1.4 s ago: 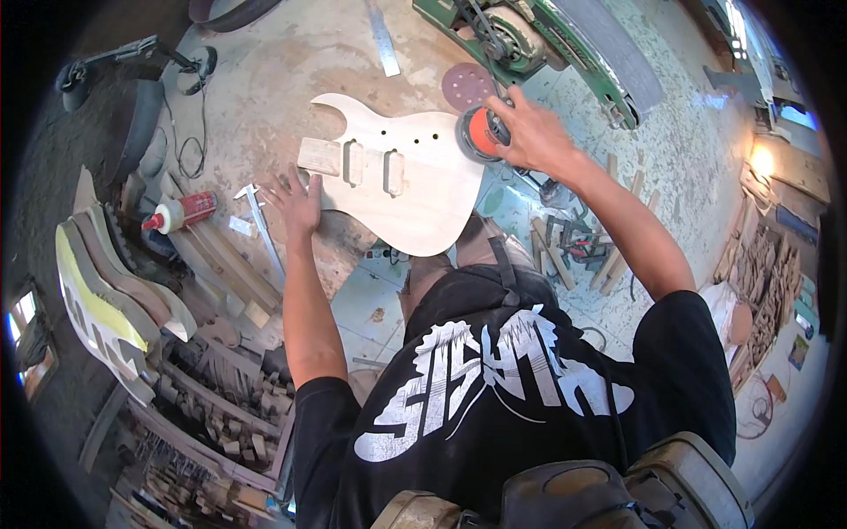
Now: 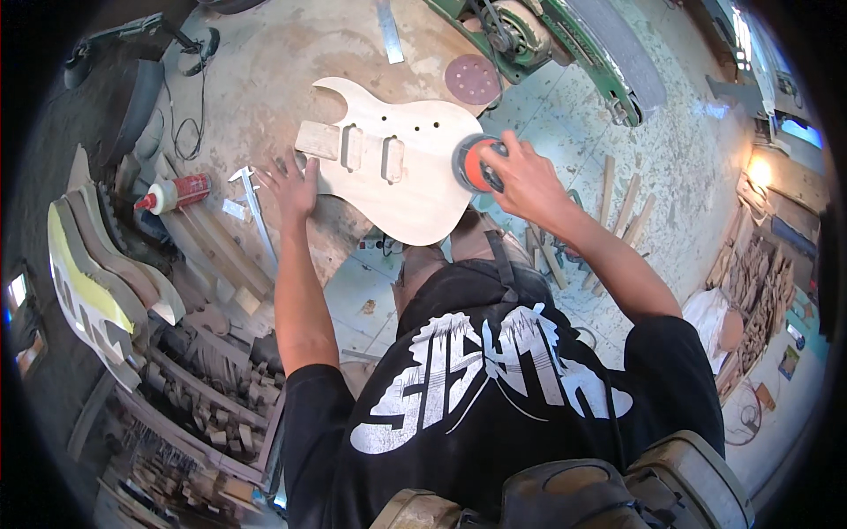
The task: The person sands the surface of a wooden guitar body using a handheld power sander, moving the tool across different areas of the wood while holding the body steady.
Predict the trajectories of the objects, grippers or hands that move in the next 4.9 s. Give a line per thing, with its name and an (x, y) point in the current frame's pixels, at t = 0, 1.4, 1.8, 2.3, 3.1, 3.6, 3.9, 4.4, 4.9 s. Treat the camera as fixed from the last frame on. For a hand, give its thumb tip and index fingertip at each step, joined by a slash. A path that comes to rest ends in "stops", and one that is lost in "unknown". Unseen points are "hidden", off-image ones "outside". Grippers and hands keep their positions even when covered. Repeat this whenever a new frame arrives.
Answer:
orange and black orbital sander: (482, 164) (470, 191) (478, 195) (478, 211) (525, 202) (515, 189) (512, 182) (477, 165) (477, 150)
pale wooden guitar body: (397, 160) (397, 161) (399, 158) (398, 159) (400, 158) (395, 159) (380, 155) (368, 158) (369, 157)
left hand: (313, 160)/(287, 148) (315, 156)/(289, 144) (316, 154)/(290, 142) (316, 155)/(288, 143) (317, 153)/(282, 144) (385, 167)/(319, 170) (362, 166)/(300, 147) (355, 166)/(300, 138) (356, 166)/(301, 138)
right hand: (504, 187)/(484, 156) (496, 218)/(473, 187) (501, 224)/(478, 193) (501, 238)/(475, 210) (534, 224)/(526, 187) (527, 211)/(519, 172) (527, 201)/(516, 164) (501, 183)/(480, 152) (497, 166)/(473, 134)

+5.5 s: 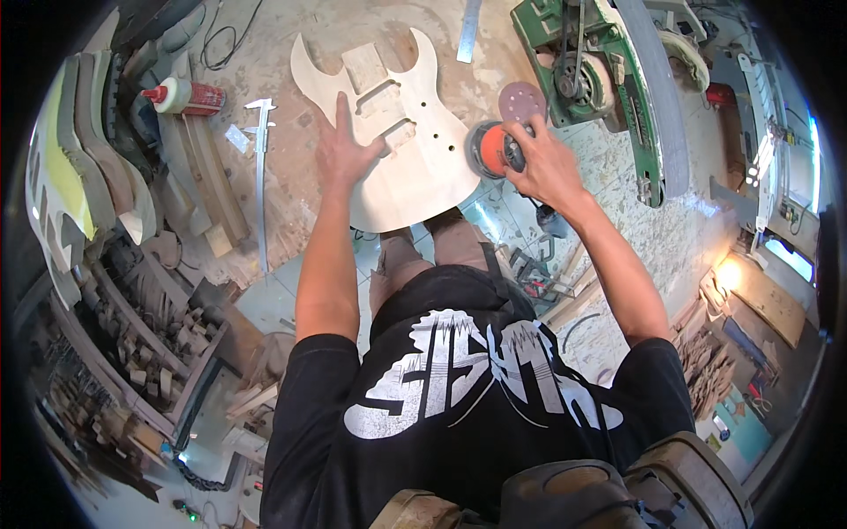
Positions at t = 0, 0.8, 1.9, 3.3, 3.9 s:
orange and black orbital sander: (496, 149) (485, 137) (504, 148) (507, 154) (469, 106)
right hand: (512, 170)/(505, 127) (501, 154)/(491, 111) (514, 165)/(509, 125) (521, 169)/(520, 128) (483, 115)/(470, 80)

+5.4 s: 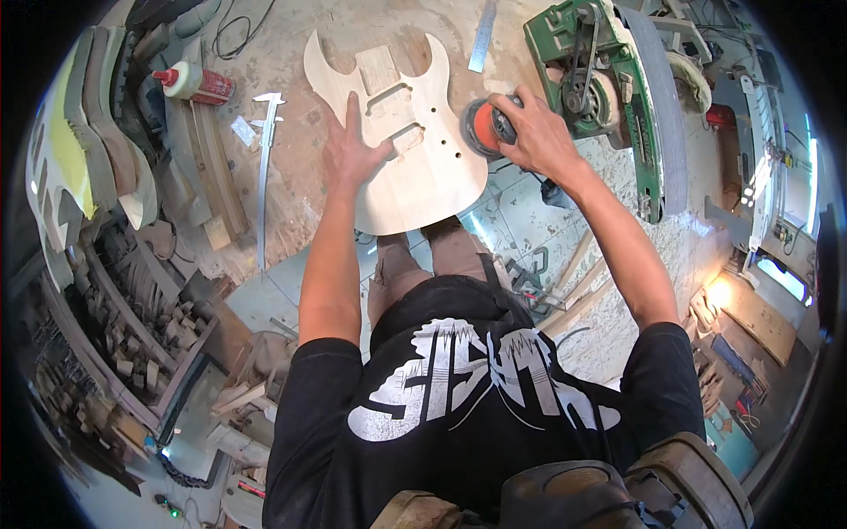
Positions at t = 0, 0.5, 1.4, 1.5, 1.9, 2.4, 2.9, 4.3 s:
orange and black orbital sander: (490, 127) (491, 116) (495, 132) (492, 141) (491, 150) (521, 159) (495, 173) (480, 215)
right hand: (506, 140)/(492, 101) (504, 132)/(492, 95) (512, 149)/(499, 110) (513, 155)/(500, 118) (513, 166)/(500, 131) (534, 178)/(534, 140) (513, 192)/(507, 154) (494, 246)/(483, 213)

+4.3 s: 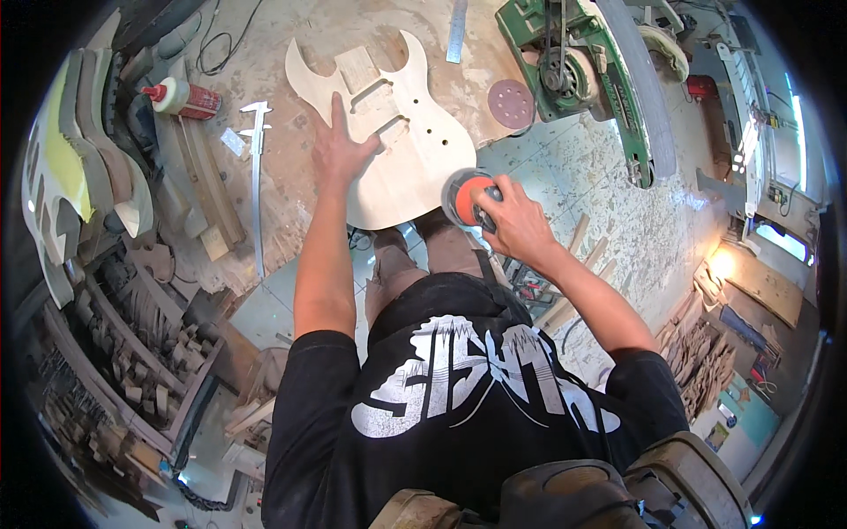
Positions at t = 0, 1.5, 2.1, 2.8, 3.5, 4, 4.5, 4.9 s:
orange and black orbital sander: (472, 200) (369, 199) (448, 160) (423, 177) (361, 171) (397, 185) (393, 189) (355, 129)
left hand: (374, 138)/(332, 92) (321, 241)/(307, 223) (322, 266)/(308, 250) (317, 277)/(301, 264) (316, 276)/(300, 264) (320, 273)/(304, 260) (313, 270)/(297, 257) (319, 254)/(302, 239)
right hand: (489, 229)/(475, 196) (377, 221)/(348, 199) (466, 170)/(453, 128) (444, 189)/(422, 158) (380, 175)/(348, 148) (414, 195)/(389, 172) (415, 198)/(386, 170) (360, 132)/(345, 96)

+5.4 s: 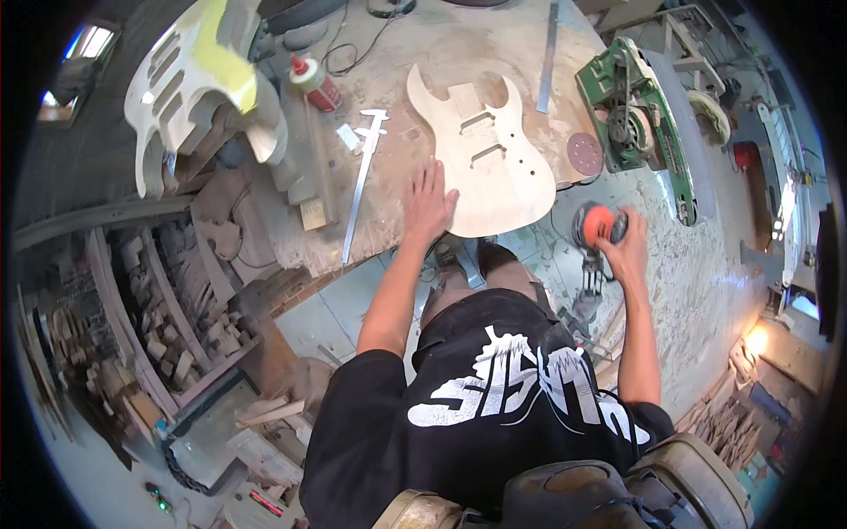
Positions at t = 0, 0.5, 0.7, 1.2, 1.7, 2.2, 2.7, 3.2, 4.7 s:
orange and black orbital sander: (600, 226) (607, 289) (608, 282) (596, 243) (572, 188) (562, 171) (564, 168) (569, 168) (550, 178)
pale wooden guitar body: (487, 156) (482, 160) (481, 163) (471, 187) stops
left hand: (455, 191)/(435, 162) (468, 168)/(420, 144) (462, 171)/(421, 139) (443, 183)/(431, 141) (447, 161)/(428, 143) stops
right hand: (600, 239)/(620, 207) (607, 303)/(632, 281) (607, 296)/(632, 274) (598, 261)/(610, 231) (578, 211)/(579, 178) (575, 195)/(571, 163) (579, 193)/(574, 161) (582, 189)/(578, 157) (565, 207)/(556, 176)

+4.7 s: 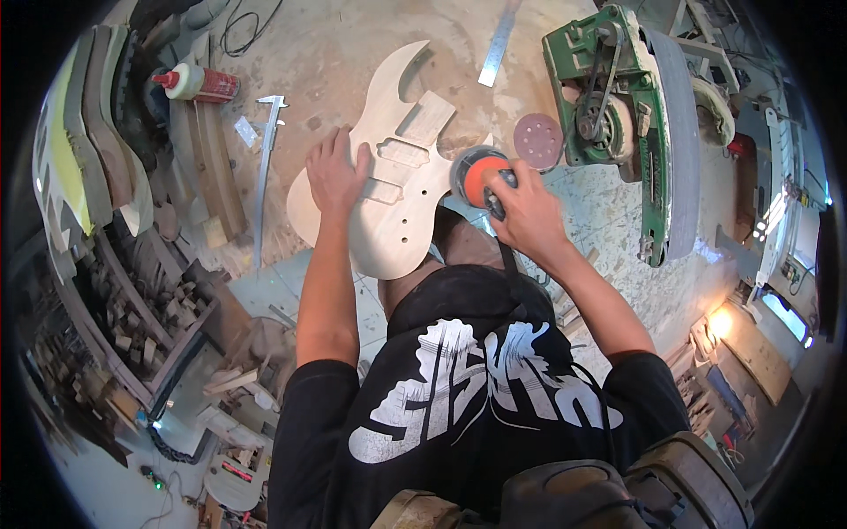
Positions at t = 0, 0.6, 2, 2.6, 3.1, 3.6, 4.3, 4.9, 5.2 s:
orange and black orbital sander: (482, 180) (468, 182) (494, 158) (454, 205) (458, 212) (457, 195) (483, 171) (481, 200) (480, 198)
right hand: (497, 216)/(488, 182) (488, 219)/(473, 185) (502, 184)/(500, 146) (472, 243)/(457, 214) (472, 247)/(457, 219) (472, 233)/(459, 200) (500, 201)/(496, 162) (489, 235)/(486, 199) (489, 234)/(483, 197)

